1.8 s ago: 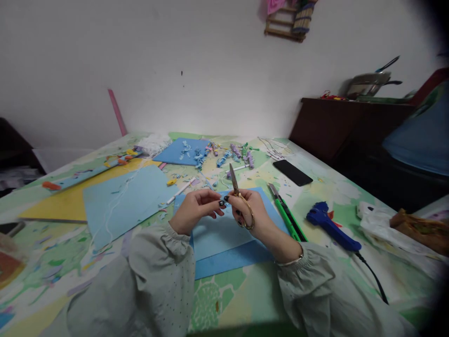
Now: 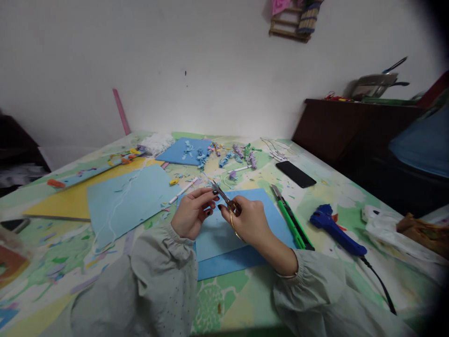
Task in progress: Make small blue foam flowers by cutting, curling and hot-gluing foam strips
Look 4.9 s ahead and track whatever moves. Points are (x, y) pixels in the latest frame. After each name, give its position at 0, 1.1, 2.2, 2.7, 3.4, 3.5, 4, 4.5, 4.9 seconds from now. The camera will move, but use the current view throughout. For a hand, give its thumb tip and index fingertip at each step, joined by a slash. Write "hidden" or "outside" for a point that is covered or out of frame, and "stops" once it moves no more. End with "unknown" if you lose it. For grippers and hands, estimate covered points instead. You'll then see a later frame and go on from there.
right hand: (223, 207)/(229, 211) (224, 208)/(232, 215) (224, 209)/(233, 214) (224, 210)/(234, 214) (220, 210)/(233, 217) (220, 210)/(234, 218) stops

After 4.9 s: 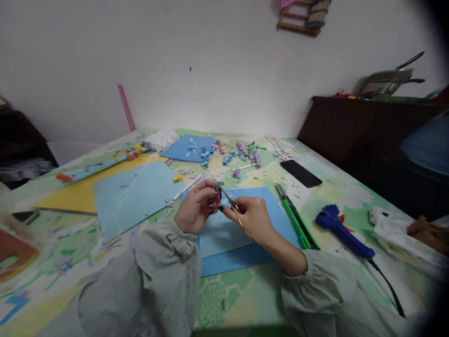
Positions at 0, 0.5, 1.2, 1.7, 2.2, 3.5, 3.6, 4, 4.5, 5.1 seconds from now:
gold-handled scissors: (234, 206) (235, 205) (233, 204) (233, 204) (234, 204) (258, 194) (259, 195) (263, 198) (273, 203) (273, 203)
small light blue foam piece: (220, 184) (220, 185) (223, 191) (223, 192) (222, 190) (222, 189) (225, 191) (230, 194) (229, 199) (229, 199)
left hand: (221, 192)/(215, 189) (221, 191)/(216, 190) (223, 197)/(220, 194) (223, 196)/(220, 194) (221, 194)/(219, 192) (222, 191)/(222, 190) (225, 193)/(225, 192) (231, 200)/(228, 197) stops
right hand: (223, 208)/(236, 218) (223, 208)/(238, 218) (222, 209)/(235, 216) (223, 208)/(236, 217) (224, 208)/(236, 216) (260, 197)/(263, 201) unknown

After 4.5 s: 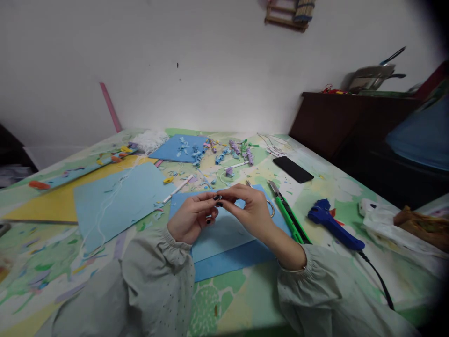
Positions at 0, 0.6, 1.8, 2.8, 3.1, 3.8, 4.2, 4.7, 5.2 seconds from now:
small light blue foam piece: (219, 199) (219, 199) (221, 196) (218, 194) (209, 188) (200, 181) (199, 183) (224, 217) (226, 225)
left hand: (221, 200)/(221, 198) (222, 203)/(222, 198) (223, 201)/(226, 197) (217, 194)/(219, 193) (209, 188)/(208, 187) (199, 180)/(200, 181) (198, 180)/(200, 184) (225, 217)/(225, 217) (224, 225)/(221, 216)
right hand: (222, 201)/(216, 194) (221, 202)/(216, 195) (223, 196)/(219, 192) (231, 191)/(226, 189) (243, 186)/(239, 184) (217, 198)/(213, 196) (210, 199)/(203, 200) (236, 206)/(236, 203) (232, 219)/(231, 218)

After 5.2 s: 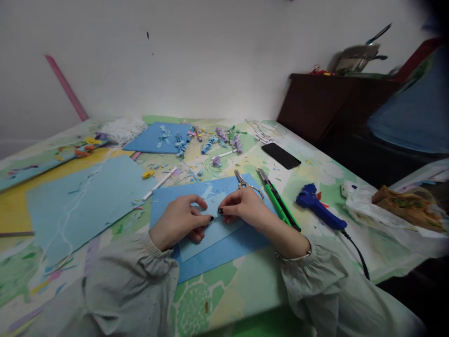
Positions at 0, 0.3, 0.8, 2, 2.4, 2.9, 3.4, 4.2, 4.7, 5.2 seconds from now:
blue hot glue gun: (316, 205) (316, 205) (316, 205) (316, 205) (314, 205) (313, 203) (373, 206) (261, 249) stops
small light blue foam piece: (215, 218) (212, 216) (209, 219) (208, 222) (207, 218) (209, 200) (202, 202) (191, 232) stops
left hand: (212, 218)/(209, 209) (209, 214)/(207, 216) (206, 219)/(206, 224) (206, 221)/(205, 225) (206, 217)/(205, 222) (205, 202)/(206, 202) (200, 204)/(200, 206) (195, 229)/(193, 229) stops
right hand: (221, 212)/(220, 211) (217, 216)/(215, 216) (217, 218)/(214, 222) (270, 193)/(265, 190) (321, 226)/(331, 213) (318, 216)/(322, 206) (339, 228)/(324, 217) (262, 278)/(249, 286) (264, 279)/(248, 287) (263, 281)/(246, 288)

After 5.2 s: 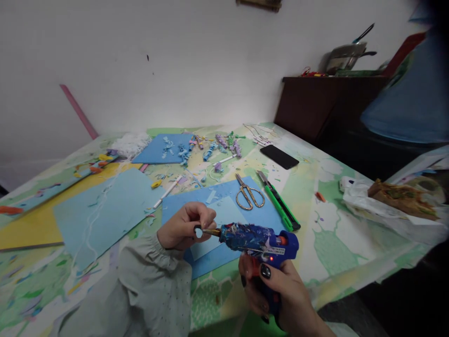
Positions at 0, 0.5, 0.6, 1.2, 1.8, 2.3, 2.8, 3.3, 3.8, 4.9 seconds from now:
blue hot glue gun: (260, 244) (259, 245) (258, 246) (265, 245) (261, 246) (262, 248) (267, 251) (265, 255) stops
right hand: (261, 269)/(248, 277) (261, 272)/(246, 278) (259, 274)/(244, 279) (265, 271)/(253, 278) (262, 272)/(252, 277) (262, 275)/(247, 278) (268, 278)/(252, 282) (260, 283)/(255, 284) (259, 282)/(258, 288) (258, 282)/(257, 292)

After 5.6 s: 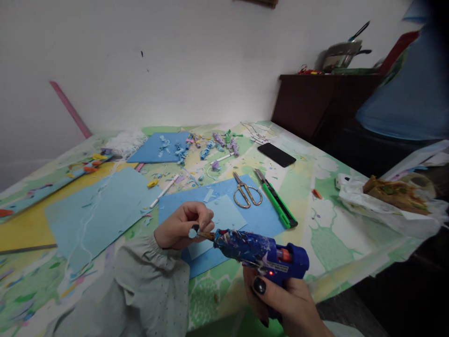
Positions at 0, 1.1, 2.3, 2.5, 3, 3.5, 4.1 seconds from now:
blue hot glue gun: (262, 253) (263, 256) (304, 208) stops
small light blue foam piece: (192, 233) (193, 233) (213, 216) stops
left hand: (200, 227)/(198, 230) (201, 226)/(198, 228) (210, 218)/(210, 221) stops
right hand: (256, 280)/(255, 287) (256, 288)/(251, 290) (220, 213)/(220, 215) (220, 217)/(218, 219) stops

